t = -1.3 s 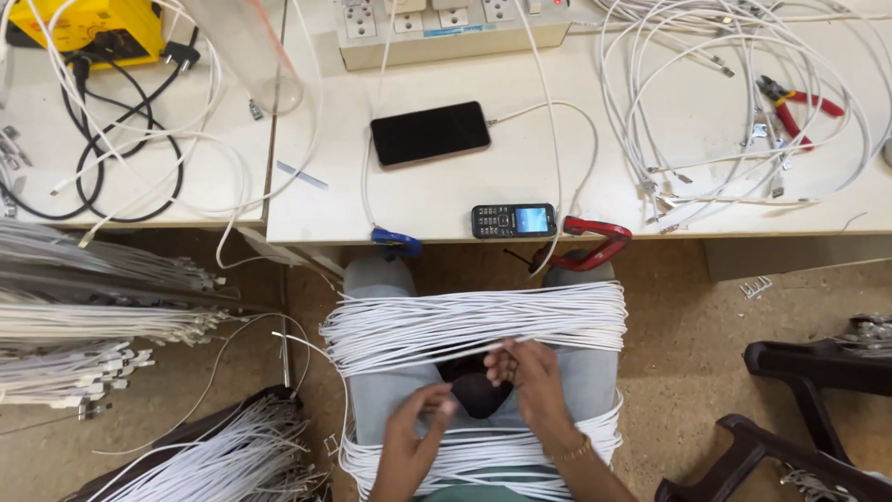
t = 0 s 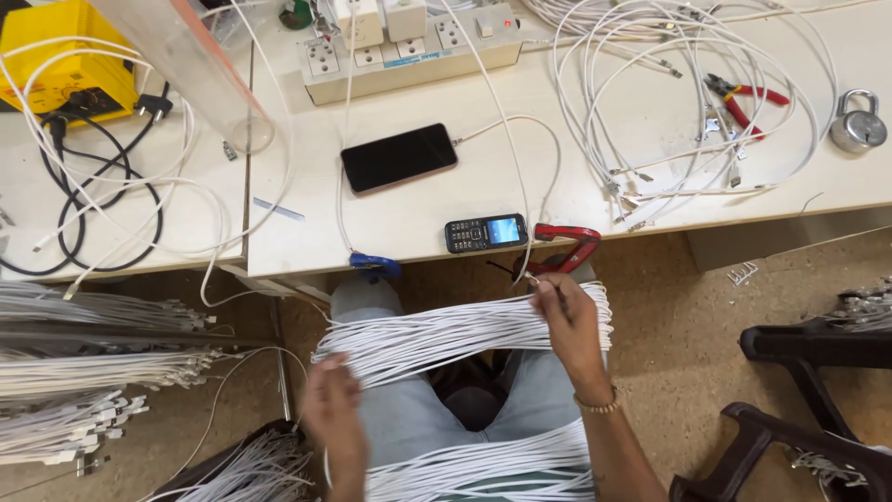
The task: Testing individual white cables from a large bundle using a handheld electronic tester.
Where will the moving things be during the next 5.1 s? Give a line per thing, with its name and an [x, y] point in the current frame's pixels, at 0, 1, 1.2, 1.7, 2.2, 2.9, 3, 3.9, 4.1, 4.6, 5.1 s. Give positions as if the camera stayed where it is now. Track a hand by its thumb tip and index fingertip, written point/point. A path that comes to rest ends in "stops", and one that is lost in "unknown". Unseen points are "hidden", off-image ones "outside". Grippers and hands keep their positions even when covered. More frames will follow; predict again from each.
white USB cable: [397, 374] [332, 411] [332, 409] [334, 411] [327, 412] [316, 402] [317, 401] [315, 401] [316, 398] [317, 400] [462, 426]
left hand: [329, 365]/[346, 361] [394, 369]/[412, 370] [394, 368]/[412, 369] [389, 363]/[408, 361] [370, 317]/[389, 319] [362, 279]/[378, 280] [361, 278]/[376, 279] [360, 269]/[375, 276] [360, 270]/[375, 277] [361, 270]/[378, 280] [331, 380]/[326, 376]
right hand: [543, 286]/[535, 283] [523, 252]/[516, 252] [521, 257]/[514, 253] [521, 253]/[508, 255] [518, 250]/[508, 256] [521, 250]/[509, 257] [521, 250]/[510, 257] [520, 249]/[509, 256] [518, 249]/[509, 256] [519, 249]/[509, 257] [629, 328]/[636, 326]

